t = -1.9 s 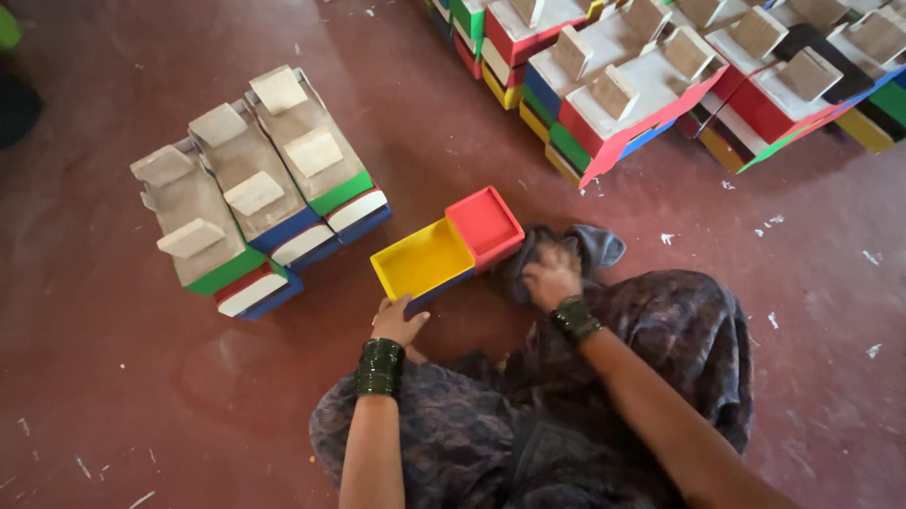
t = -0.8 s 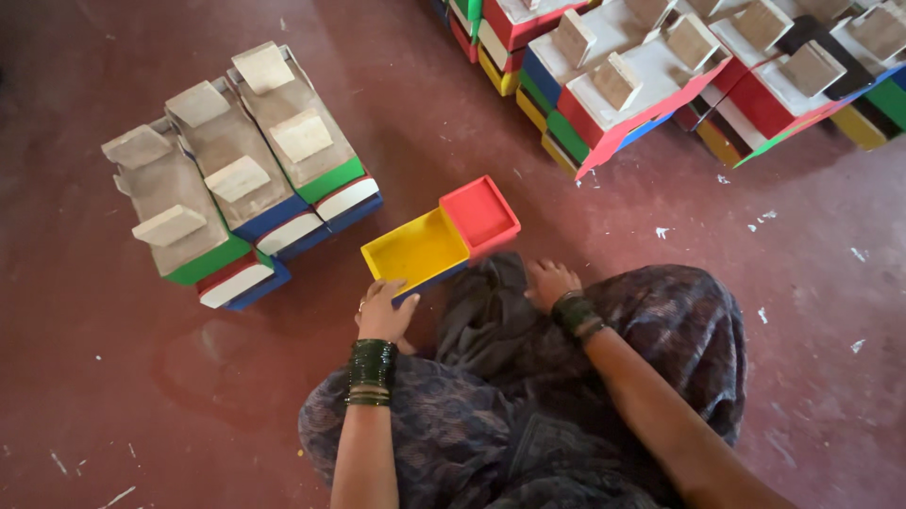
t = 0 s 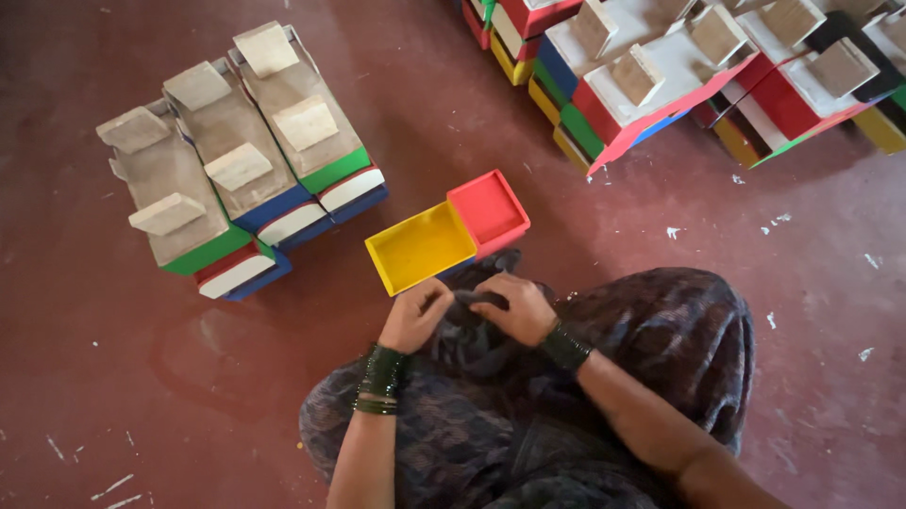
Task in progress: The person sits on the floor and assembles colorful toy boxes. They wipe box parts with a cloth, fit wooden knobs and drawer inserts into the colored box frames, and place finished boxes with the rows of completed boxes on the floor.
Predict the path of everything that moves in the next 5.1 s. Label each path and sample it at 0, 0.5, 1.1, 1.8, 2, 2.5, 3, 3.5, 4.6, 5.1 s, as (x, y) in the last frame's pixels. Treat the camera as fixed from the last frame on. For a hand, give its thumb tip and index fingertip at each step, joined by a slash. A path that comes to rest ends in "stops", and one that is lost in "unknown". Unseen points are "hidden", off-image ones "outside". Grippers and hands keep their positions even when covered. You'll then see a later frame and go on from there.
dark grey wiping cloth: (476, 322) (470, 306) (468, 313) (472, 308) (488, 310) (564, 243) (534, 264) (531, 277) (528, 263) (520, 263)
left hand: (447, 297)/(446, 300) (440, 291)/(434, 284) (446, 282)/(446, 273) (431, 273)/(427, 263) (445, 280)/(446, 274) (431, 282)/(414, 261) (436, 296)/(413, 277) (437, 294)/(423, 300) (428, 261)/(420, 264) (414, 262)/(407, 266)
right hand: (477, 309)/(481, 293) (499, 273)/(498, 268) (468, 277)/(459, 268) (461, 301)/(459, 275) (518, 277)/(511, 257) (588, 143)/(596, 118) (480, 211)/(470, 196) (534, 233)/(518, 225) (577, 239)/(568, 223) (534, 227)/(528, 210)

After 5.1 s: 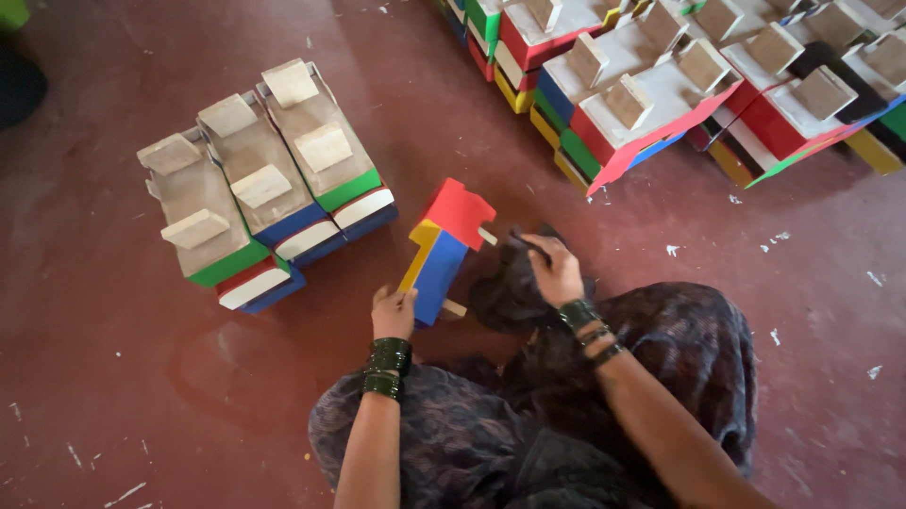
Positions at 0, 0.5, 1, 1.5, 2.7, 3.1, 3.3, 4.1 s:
red, yellow and blue wooden toy truck box: (446, 250) (447, 241) (450, 252) (452, 249) (474, 267) (452, 265) (454, 270) (455, 274)
dark grey wiping cloth: (518, 287) (536, 278) (526, 290) (579, 264) (550, 302) (563, 292) (552, 298) (580, 292)
left hand: (415, 285)/(408, 289) (419, 287)/(419, 292) (417, 287)/(414, 290) (433, 288)/(429, 292) (433, 291)/(399, 260) (402, 299)/(377, 258) (403, 303)/(384, 261) (402, 308)/(399, 263)
right hand: (532, 252)/(526, 236) (449, 274)/(439, 265) (455, 355)/(440, 341) (699, 186)/(700, 176) (538, 246)/(545, 228) (513, 267)/(514, 249) (543, 239)/(546, 222) (522, 258)/(514, 239)

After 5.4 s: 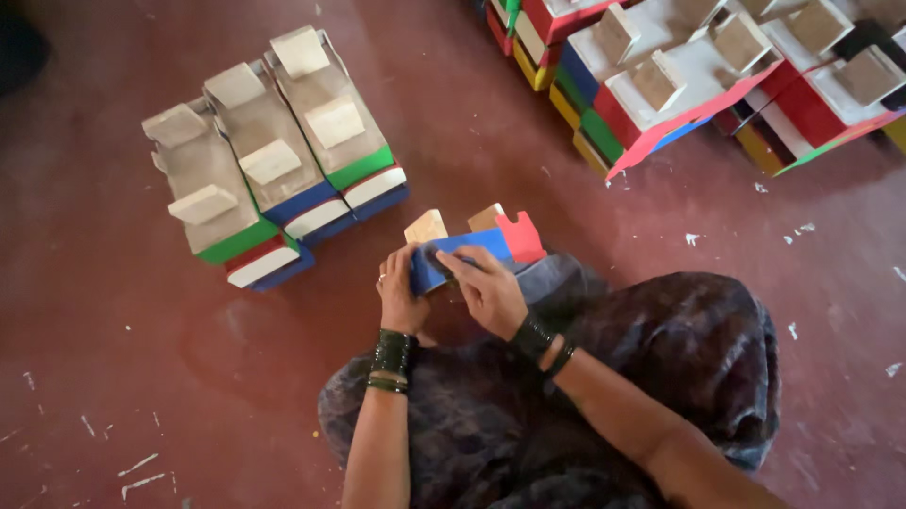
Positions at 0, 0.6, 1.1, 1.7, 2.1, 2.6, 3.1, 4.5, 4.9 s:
red, yellow and blue wooden toy truck box: (477, 247) (464, 247) (476, 243) (486, 245) (477, 251) (451, 251) stops
dark grey wiping cloth: (552, 286) (530, 279) (548, 285) (555, 280) (533, 306) (531, 285) (612, 213) (530, 269) (547, 276)
left hand: (422, 289)/(417, 244) (433, 282)/(407, 232) (455, 280)/(425, 230) (475, 282)/(431, 226) (470, 297)/(403, 226) (461, 299)/(413, 235) (455, 286)/(412, 233) (455, 286)/(417, 233) (458, 288)/(420, 238)
right hand: (462, 276)/(444, 253) (531, 246)/(523, 231) (468, 263)/(453, 250) (469, 313)/(461, 290) (500, 288)/(486, 277) (545, 237)/(536, 228) (745, 122)/(760, 94) (429, 203)/(422, 197) (481, 268)/(473, 266)

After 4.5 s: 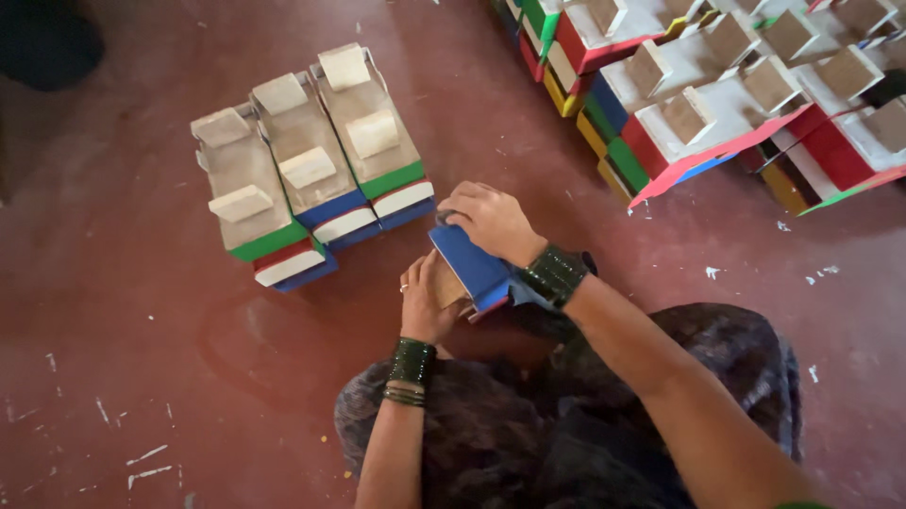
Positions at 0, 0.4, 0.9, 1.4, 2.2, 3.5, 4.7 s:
red, yellow and blue wooden toy truck box: (469, 269) (469, 271) (459, 281) (461, 272) (439, 263) (431, 262) (430, 253)
dark grey wiping cloth: (545, 290) (551, 295) (553, 284) (564, 279) (670, 265) (553, 276) (558, 271)
left hand: (468, 301)/(435, 247) (471, 304)/(438, 252) (462, 307)/(429, 258) (467, 305)/(433, 254) (429, 278)/(386, 268) (415, 273)/(375, 265) (411, 266)/(373, 260)
right hand: (451, 218)/(445, 213) (498, 285)/(490, 283) (443, 249)/(438, 247) (467, 261)/(459, 258) (811, 231)/(840, 206) (533, 268)/(524, 241) (522, 294)/(507, 263)

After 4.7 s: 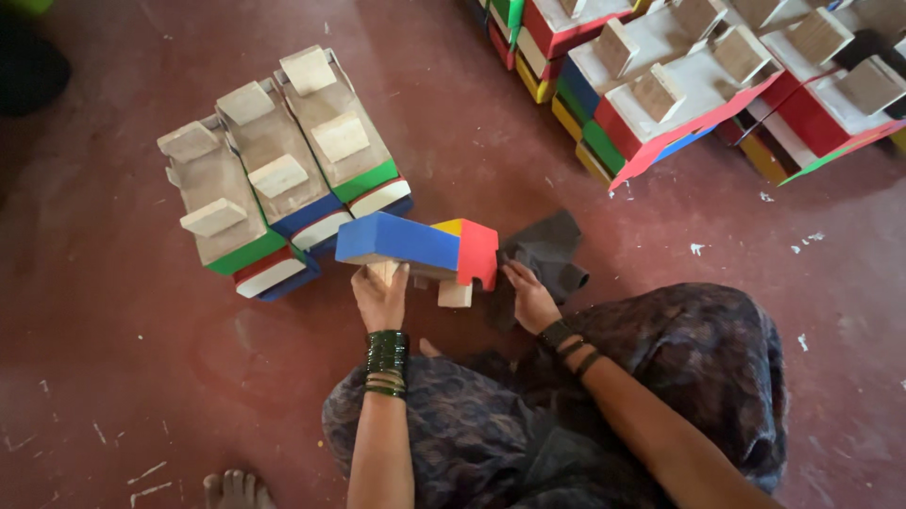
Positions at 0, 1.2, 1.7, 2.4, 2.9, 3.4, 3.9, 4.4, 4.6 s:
red, yellow and blue wooden toy truck box: (422, 252) (428, 251) (447, 262) (467, 271) (565, 245) (709, 194) (694, 201) (673, 224) (671, 223)
dark grey wiping cloth: (542, 262) (530, 271) (558, 283) stops
left hand: (403, 266)/(366, 262) (414, 269)/(372, 257) (433, 284)/(395, 248) (432, 304)/(429, 263) (428, 294)/(435, 269) (437, 317)/(438, 301) (435, 337)/(434, 321) (434, 347)/(432, 328) (436, 346)/(434, 329)
right hand: (517, 285)/(500, 255) (552, 266)/(543, 240) (548, 283)/(543, 259) (486, 287)/(478, 276) (643, 276)/(623, 243) (727, 226)/(726, 205) (653, 243)/(661, 229) (644, 297)/(636, 277) (640, 295)/(634, 280)

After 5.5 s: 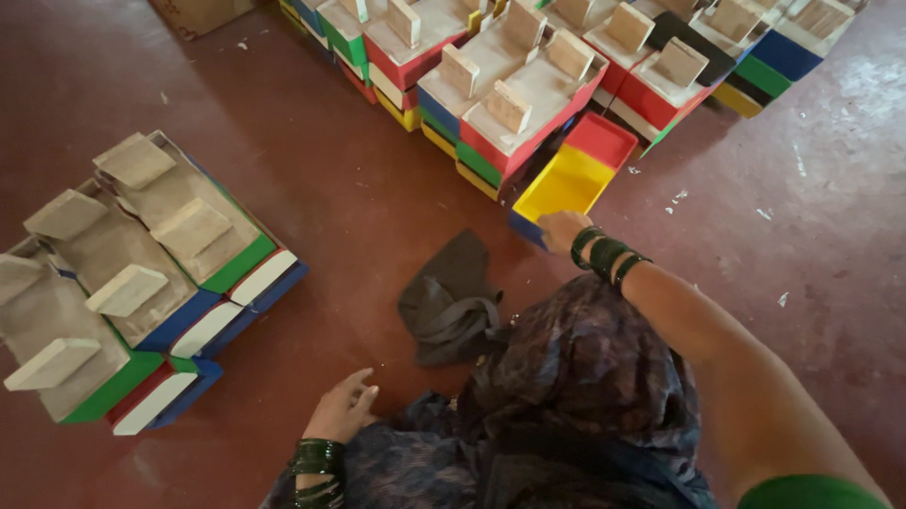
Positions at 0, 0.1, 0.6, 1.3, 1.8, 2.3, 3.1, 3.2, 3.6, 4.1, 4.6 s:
red, yellow and blue wooden toy truck box: (573, 180) (571, 177) (558, 219) (617, 230) (604, 222) (598, 199) (597, 197) (591, 194) (563, 177) (570, 187) (572, 171)
right hand: (543, 236)/(542, 231) (545, 239)/(542, 234) (559, 217)/(554, 162) (636, 233)/(666, 191) (631, 251)/(631, 195) (602, 224)/(631, 188) (617, 259)/(624, 237) (595, 255)/(599, 233) (519, 222)/(530, 203) (534, 239)/(549, 174) (528, 218)/(550, 170)

